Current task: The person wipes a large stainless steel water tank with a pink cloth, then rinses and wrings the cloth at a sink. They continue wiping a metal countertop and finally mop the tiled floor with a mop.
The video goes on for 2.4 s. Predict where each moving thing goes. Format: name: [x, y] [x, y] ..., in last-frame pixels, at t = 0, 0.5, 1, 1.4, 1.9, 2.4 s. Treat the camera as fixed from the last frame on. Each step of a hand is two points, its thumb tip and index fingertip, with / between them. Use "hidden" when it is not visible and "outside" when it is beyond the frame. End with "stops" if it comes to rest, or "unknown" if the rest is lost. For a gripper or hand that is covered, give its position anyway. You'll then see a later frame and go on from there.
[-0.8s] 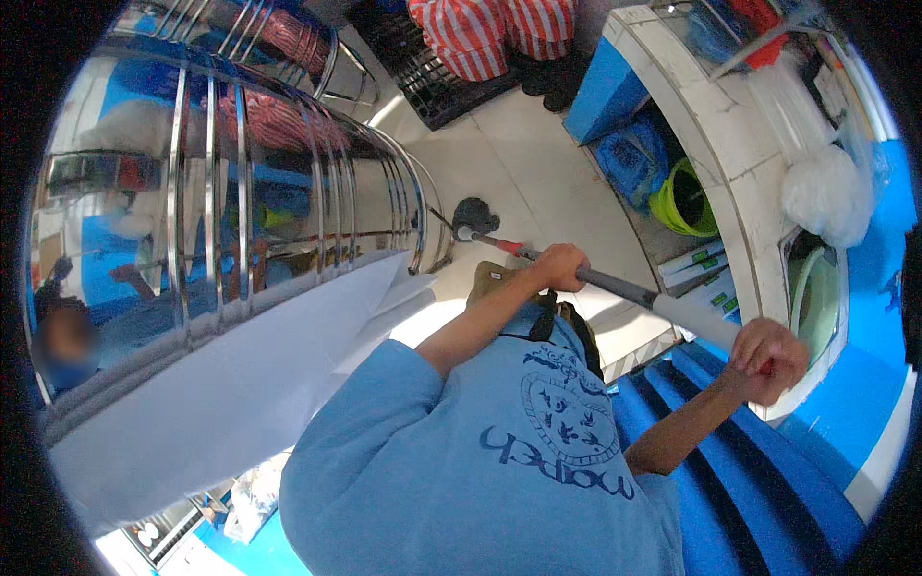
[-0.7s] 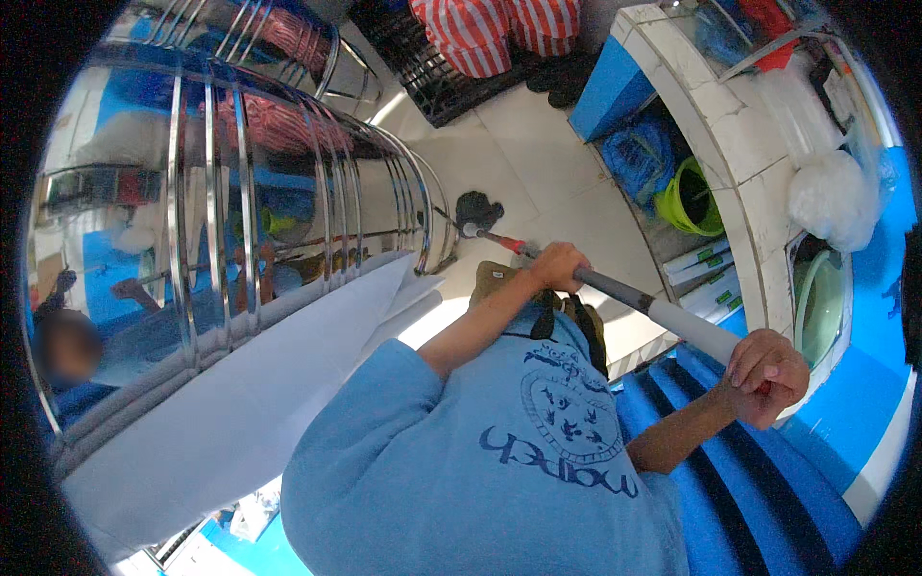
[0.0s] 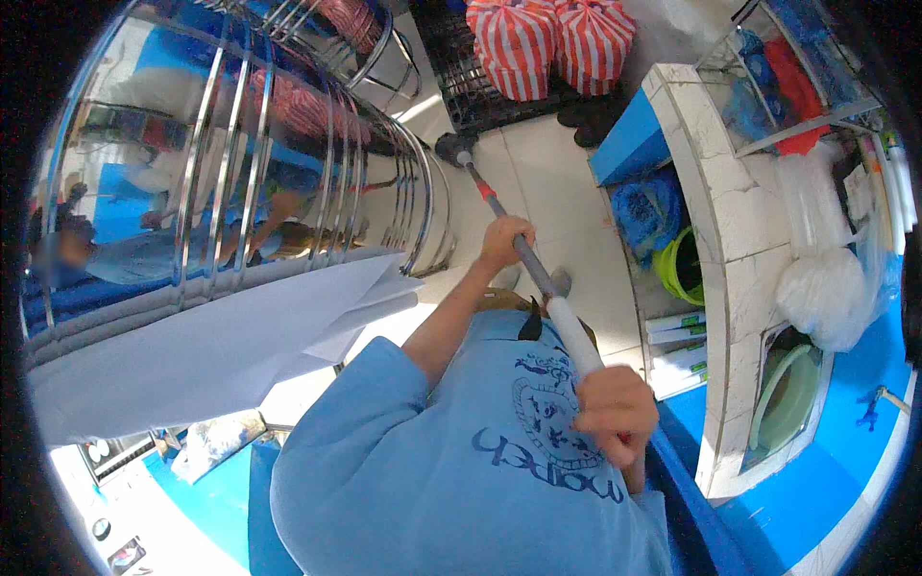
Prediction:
mop with grey and red handle: [523, 251] [553, 237] [459, 152] [477, 140] [578, 260] [671, 297]
left hand: [534, 239]/[526, 240] [547, 235]/[544, 230] [464, 172]/[447, 147] [473, 150]/[468, 140] [550, 258]/[554, 246] [665, 309]/[655, 304]
right hand: [600, 423]/[587, 419] [645, 381]/[633, 367] [501, 206]/[486, 197] [539, 183]/[522, 171] [709, 382]/[701, 359] [802, 421]/[820, 412]

